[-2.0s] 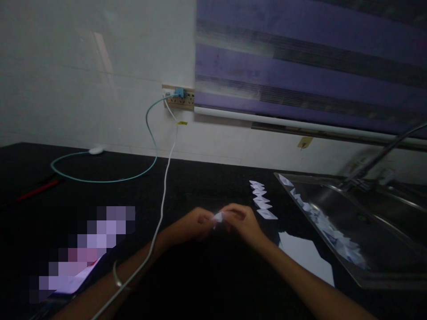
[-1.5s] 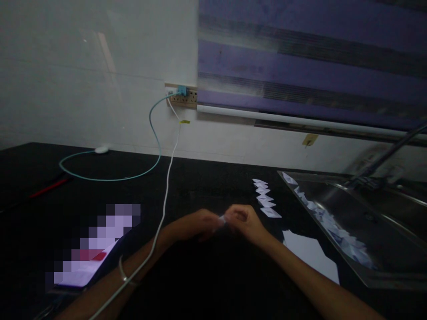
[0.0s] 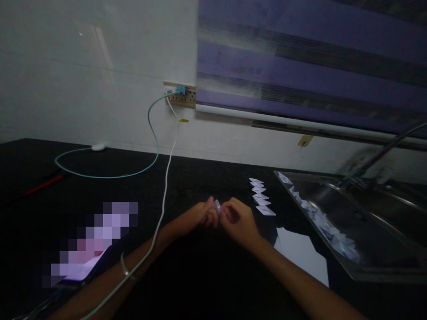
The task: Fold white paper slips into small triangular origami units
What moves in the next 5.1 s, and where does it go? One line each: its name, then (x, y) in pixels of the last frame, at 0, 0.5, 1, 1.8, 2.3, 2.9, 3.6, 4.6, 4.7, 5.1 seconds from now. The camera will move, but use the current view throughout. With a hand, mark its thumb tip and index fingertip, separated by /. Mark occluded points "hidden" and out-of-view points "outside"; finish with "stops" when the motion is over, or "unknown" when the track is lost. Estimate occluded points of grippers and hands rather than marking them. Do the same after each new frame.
small white origami boat: (218, 206) (218, 210) (242, 180) (241, 176) stops
white paper slip: hidden hidden hidden hidden (299, 250) (300, 249) (302, 249) (204, 209) (204, 214) (208, 201)
left hand: (212, 198)/(215, 225) (214, 200)/(218, 230) (217, 202)/(212, 230) (218, 205)/(222, 223) (219, 208)/(221, 225) (219, 209)/(220, 225) (219, 209)/(221, 225) (206, 187)/(217, 204) unknown
right hand: (221, 212)/(221, 214) (221, 210)/(218, 214) (245, 181)/(239, 180) (247, 176)/(242, 176) (300, 259)/(290, 226) (301, 259)/(292, 237) (312, 251)/(309, 248) (208, 194)/(206, 193) (211, 197)/(208, 193) (222, 187)/(219, 190)

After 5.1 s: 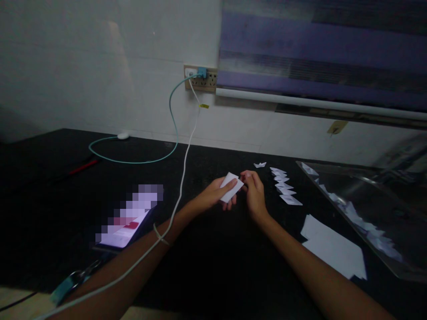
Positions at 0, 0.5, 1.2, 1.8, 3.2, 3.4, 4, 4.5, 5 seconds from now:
left hand: (238, 180)/(240, 190) (234, 176)/(232, 182) (228, 173)/(232, 183) (234, 179)/(232, 180) (236, 183)/(229, 190) (235, 182)/(228, 194) (237, 184)/(226, 197) (234, 175)/(227, 194) (228, 172)/(226, 185)
right hand: (246, 172)/(242, 176) (234, 179)/(234, 184) (229, 181)/(230, 185) (232, 180)/(231, 186) (239, 176)/(237, 184) (239, 176)/(237, 183) (239, 177)/(237, 184) (234, 179)/(232, 187) (233, 179)/(231, 187)

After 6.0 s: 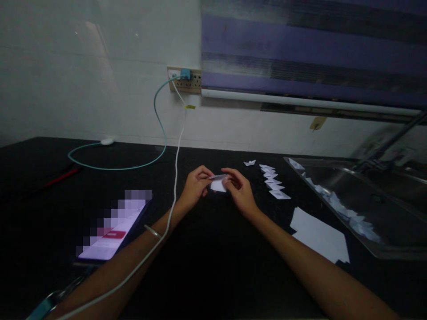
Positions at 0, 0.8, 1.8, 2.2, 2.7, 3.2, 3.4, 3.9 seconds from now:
left hand: (217, 179)/(213, 177) (225, 179)/(221, 201) (221, 175)/(218, 198) (220, 175)/(218, 199) (220, 176)/(221, 199) (221, 177)/(220, 198) (221, 177)/(221, 194) (219, 175)/(217, 197)
right hand: (224, 179)/(222, 173) (224, 182)/(223, 173) (229, 172)/(223, 187) (221, 179)/(223, 195) (217, 184)/(220, 196) (217, 186)/(221, 197) (216, 191)/(221, 200) (215, 193)/(221, 201)

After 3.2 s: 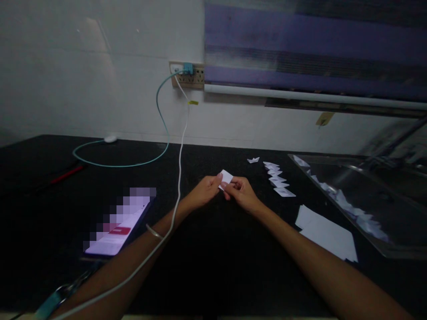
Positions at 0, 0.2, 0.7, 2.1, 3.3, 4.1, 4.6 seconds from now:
left hand: (224, 174)/(224, 195) (225, 175)/(225, 192) (222, 173)/(221, 194) (227, 184)/(231, 186) (225, 174)/(227, 181) (222, 176)/(219, 184) (218, 177)/(215, 184)
right hand: (220, 184)/(225, 194) (219, 188)/(225, 198) (219, 190)/(224, 198) (230, 178)/(223, 174) (228, 180)/(224, 180) stops

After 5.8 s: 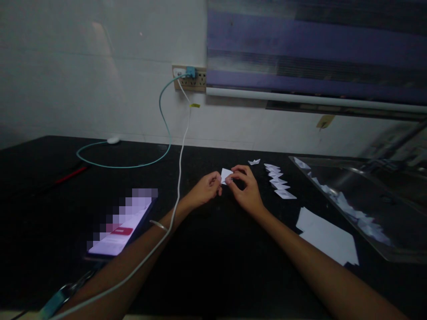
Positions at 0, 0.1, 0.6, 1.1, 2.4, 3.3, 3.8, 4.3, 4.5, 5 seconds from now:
right hand: (229, 180)/(227, 180) (228, 179)/(228, 179) (227, 179)/(229, 177) (228, 180)/(235, 172) (227, 179)/(231, 175) (230, 175)/(230, 176) (228, 183)/(223, 173) (229, 177)/(229, 177) stops

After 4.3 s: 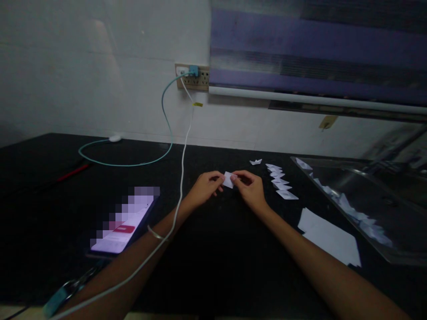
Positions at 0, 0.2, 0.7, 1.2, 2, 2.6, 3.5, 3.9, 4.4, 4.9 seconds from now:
white paper slip: (228, 180) (228, 181) (228, 182) (223, 182) (224, 180) (222, 184) (223, 185) (222, 185) (222, 185) (222, 190)
left hand: (226, 178)/(227, 183) (226, 178)/(227, 181) (228, 181)/(225, 188) (224, 179)/(222, 187) (227, 176)/(223, 189) (221, 175)/(219, 185) (225, 176)/(222, 185) (225, 177)/(222, 186) (228, 179)/(223, 191) (225, 176)/(220, 196)
right hand: (231, 177)/(231, 176) (231, 177)/(230, 178) (232, 177)/(231, 177) (228, 185)/(222, 182) (225, 188)/(220, 184) (225, 184)/(224, 188) (225, 186)/(223, 187) (224, 187)/(223, 188) (223, 186)/(224, 189) (223, 190)/(223, 193)

